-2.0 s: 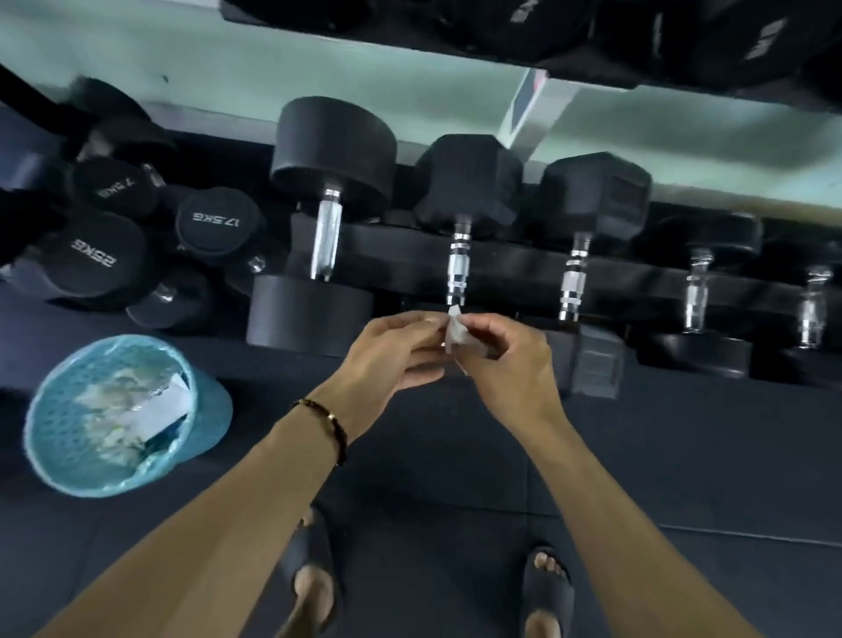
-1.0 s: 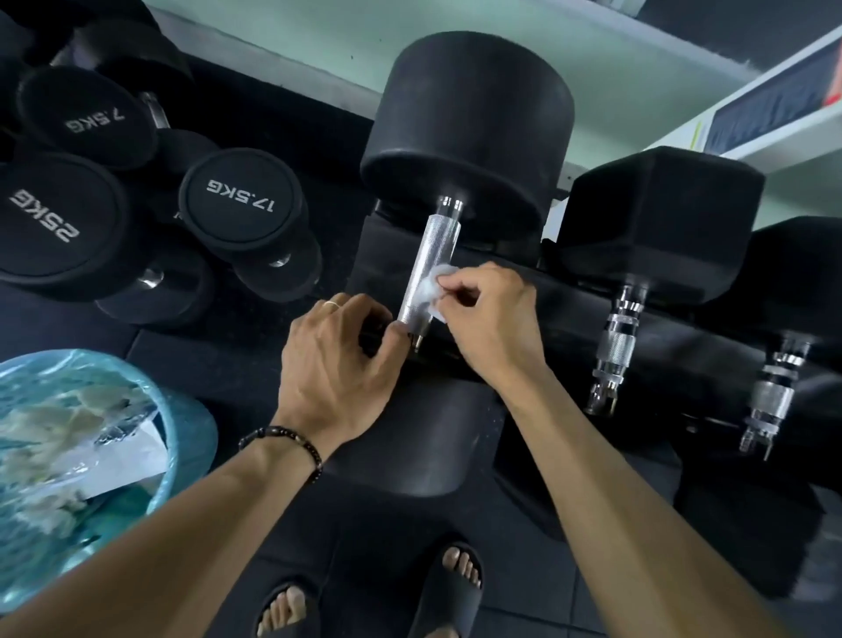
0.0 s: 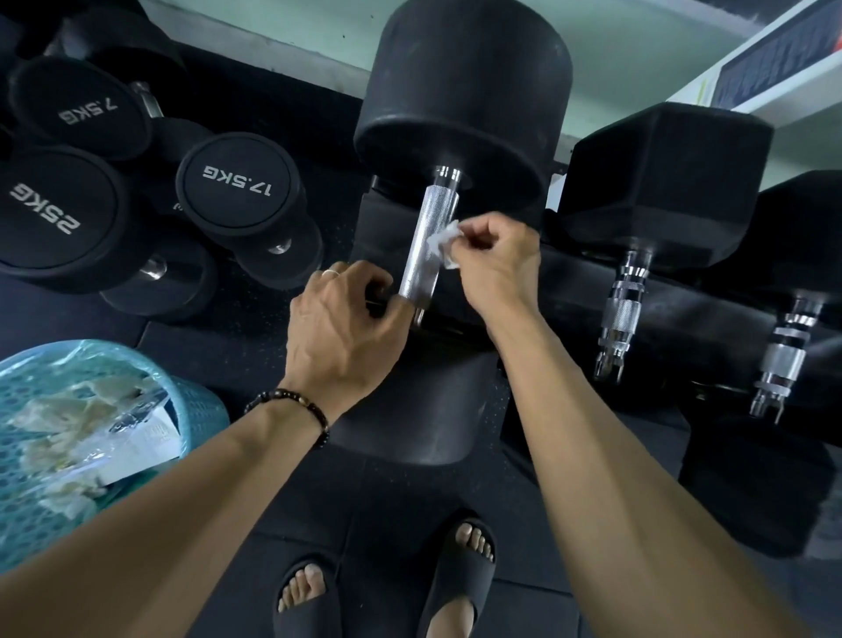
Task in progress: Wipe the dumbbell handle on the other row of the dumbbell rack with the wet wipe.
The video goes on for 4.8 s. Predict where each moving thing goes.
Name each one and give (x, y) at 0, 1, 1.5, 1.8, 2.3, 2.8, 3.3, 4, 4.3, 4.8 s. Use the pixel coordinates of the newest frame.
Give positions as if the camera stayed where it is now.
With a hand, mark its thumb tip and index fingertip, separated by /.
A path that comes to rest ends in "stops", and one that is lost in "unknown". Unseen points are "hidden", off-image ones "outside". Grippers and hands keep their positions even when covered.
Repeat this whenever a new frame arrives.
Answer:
white wet wipe: (445, 245) (438, 263) (452, 195) (443, 220) (451, 218) (428, 291) (439, 314) (454, 235) (462, 204) (419, 243)
left hand: (409, 281)/(394, 296) (381, 278)/(389, 293) (380, 278)/(390, 292) stops
right hand: (450, 236)/(449, 234) (441, 254)/(439, 255) (446, 195)/(447, 191) (438, 227)/(432, 233) (457, 228)/(443, 231) (434, 303)/(437, 292) (428, 320)/(435, 315) (444, 248)/(446, 226) (452, 218)/(459, 196) (442, 270)/(437, 248)

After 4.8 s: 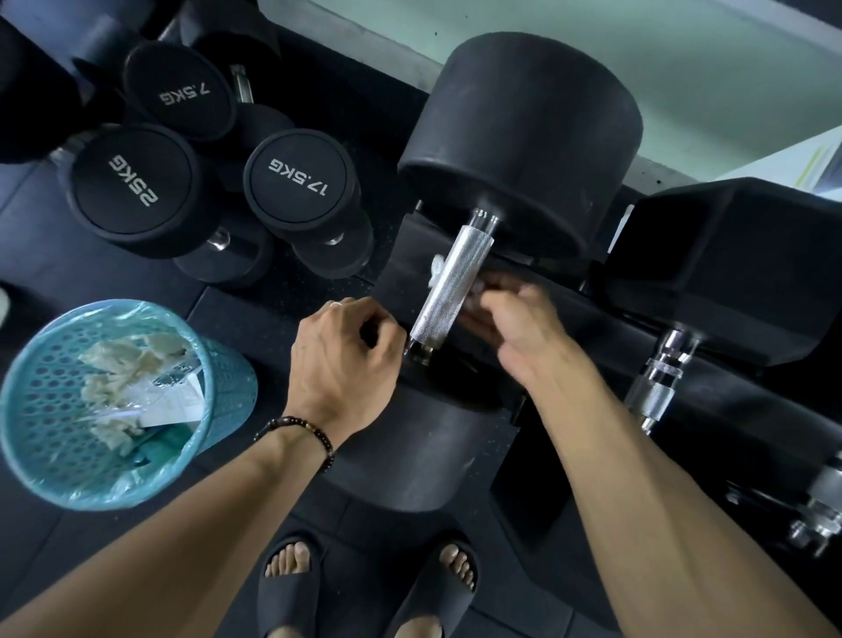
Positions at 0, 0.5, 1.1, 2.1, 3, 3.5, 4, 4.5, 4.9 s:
white wet wipe: (447, 278) (430, 337) (471, 326) (481, 226) (479, 239) (439, 343) (437, 325) (446, 281) (439, 291)
left hand: (384, 319)/(397, 335) (386, 319)/(397, 335) (386, 320)/(398, 340) (466, 223)/(464, 229) (492, 230)/(473, 225) (437, 322)/(429, 316) (439, 324)/(423, 308) (444, 289)/(431, 274) (442, 295)/(435, 278)
right hand: (467, 307)/(463, 287) (449, 356)/(432, 340) (468, 336)/(463, 317) (448, 353)/(445, 343) (456, 367)/(444, 356) (456, 367)/(445, 356) (458, 367)/(450, 355) (457, 367)/(454, 352) (452, 365)/(454, 357)

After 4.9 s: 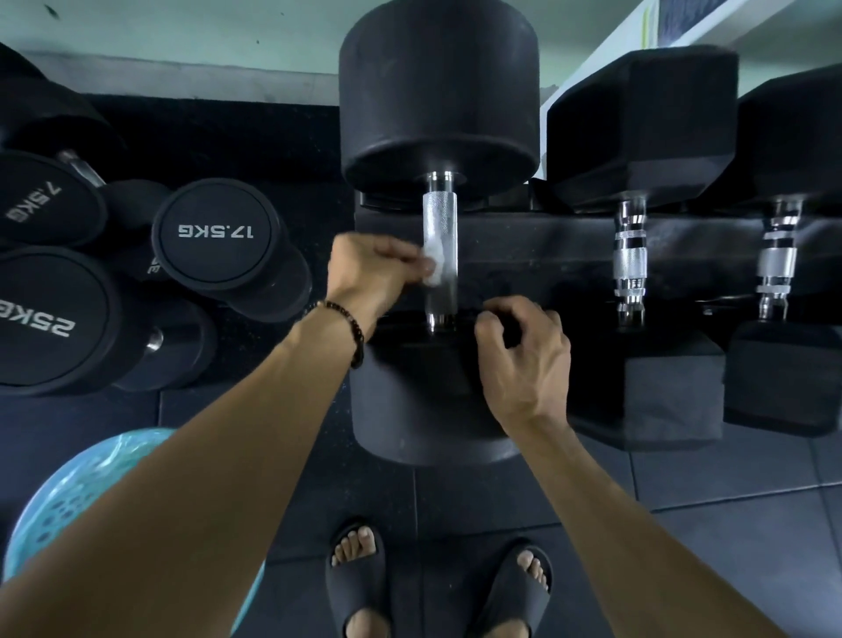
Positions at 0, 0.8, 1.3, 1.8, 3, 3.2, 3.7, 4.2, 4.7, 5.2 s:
white wet wipe: (433, 262) (443, 217) (429, 227) (420, 198) (416, 209) (441, 271) (459, 272) (439, 277) (415, 313) (463, 278)
left hand: (437, 264)/(424, 251) (444, 224)/(431, 216) (425, 226)/(419, 219) (410, 211)/(418, 194) (421, 221)/(433, 213) (418, 289)/(441, 272) (432, 282)/(457, 266) (414, 297)/(434, 279) (399, 303)/(422, 307) (444, 264)/(463, 253)
right hand: (490, 312)/(479, 309) (486, 317)/(484, 320) (486, 319)/(480, 325) (486, 318)/(478, 328) (487, 321)/(477, 332) (488, 320)/(479, 330) (487, 320)/(479, 330) (486, 319)/(478, 332) (487, 317)/(480, 330) (505, 310)/(496, 294)

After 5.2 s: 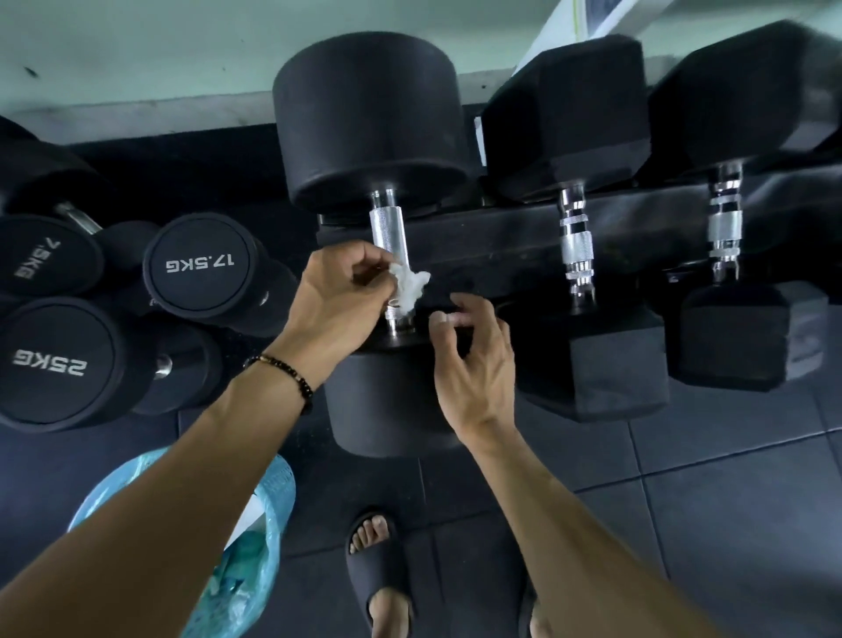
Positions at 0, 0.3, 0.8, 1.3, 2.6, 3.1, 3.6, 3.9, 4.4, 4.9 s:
white wet wipe: (407, 287) (549, 275) (633, 245) (586, 240) (577, 256) (584, 253) (589, 275) (592, 288) (587, 218) (593, 223)
left hand: (388, 276)/(403, 265) (544, 282)/(553, 272) (572, 287)/(572, 294) (562, 300)/(576, 311) (556, 300)/(570, 311) stops
right hand: (440, 313)/(442, 296) (538, 288)/(542, 272) (636, 248)/(632, 246) (592, 236)/(587, 231) (602, 252)/(584, 253) (603, 252)/(600, 256) (596, 271)/(592, 269) (592, 291)/(597, 292) (596, 212)/(588, 224) (586, 220)/(594, 239)

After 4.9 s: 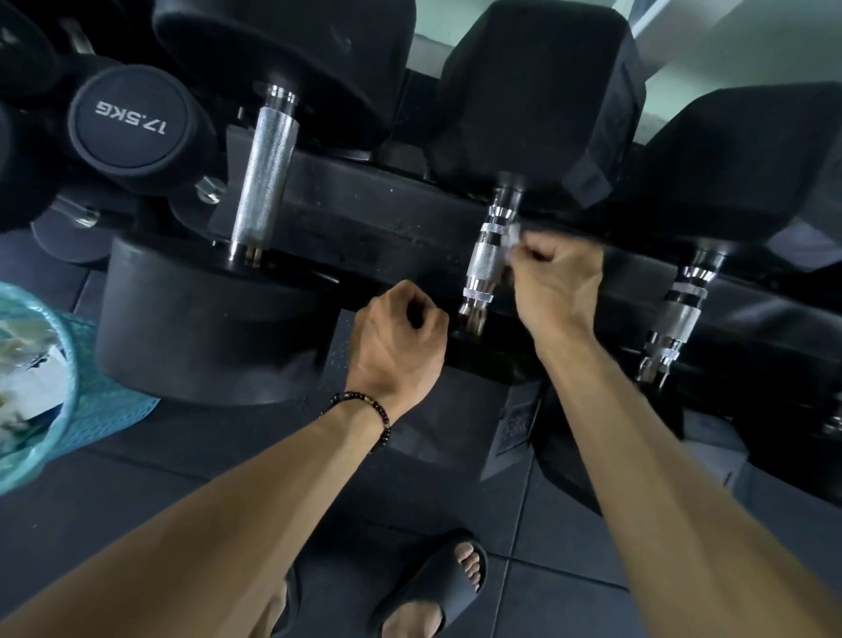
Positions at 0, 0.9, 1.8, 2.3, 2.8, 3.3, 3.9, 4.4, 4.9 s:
white wet wipe: (510, 241) (510, 266) (505, 216) (527, 279) (475, 263) (490, 209) (515, 204) (501, 265) (503, 296)
left hand: (424, 305)/(434, 320) (426, 304)/(435, 325) (425, 309)/(431, 331) (446, 303)/(448, 301) (487, 257)/(470, 255) (489, 224)/(488, 212) (505, 214)/(509, 207) (486, 275)/(485, 270) (500, 306)/(493, 304)
right hand: (508, 235)/(501, 257) (495, 287)/(484, 263) (510, 255)/(493, 224) (536, 287)/(518, 267) (546, 299)/(533, 298) (513, 332)/(491, 325) (507, 332)/(485, 328) (511, 334)/(492, 327) (525, 348)/(521, 335)

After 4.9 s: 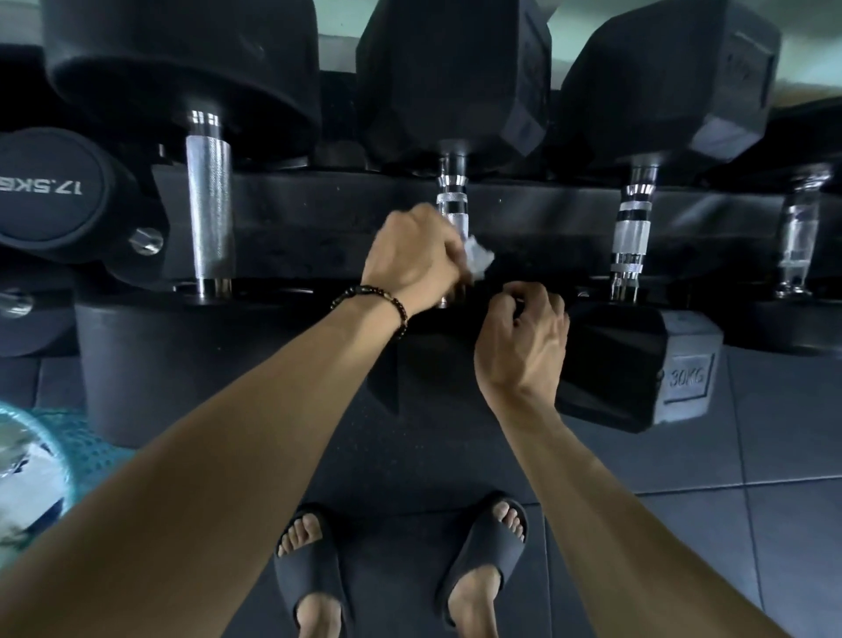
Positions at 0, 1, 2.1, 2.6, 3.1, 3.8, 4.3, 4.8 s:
white wet wipe: (475, 258) (443, 251) (433, 232) (447, 177) (451, 191) (430, 209) (467, 193) (468, 219)
left hand: (475, 269)/(468, 268) (452, 267)/(442, 259) (438, 227)/(444, 252) (430, 194)/(426, 219) (429, 213)/(421, 236) (439, 214)/(451, 208) (435, 194)/(453, 178) (418, 284)/(432, 270)
right hand: (508, 300)/(501, 290) (509, 299)/(487, 294) (509, 301)/(486, 295) (510, 301)/(485, 297) stops

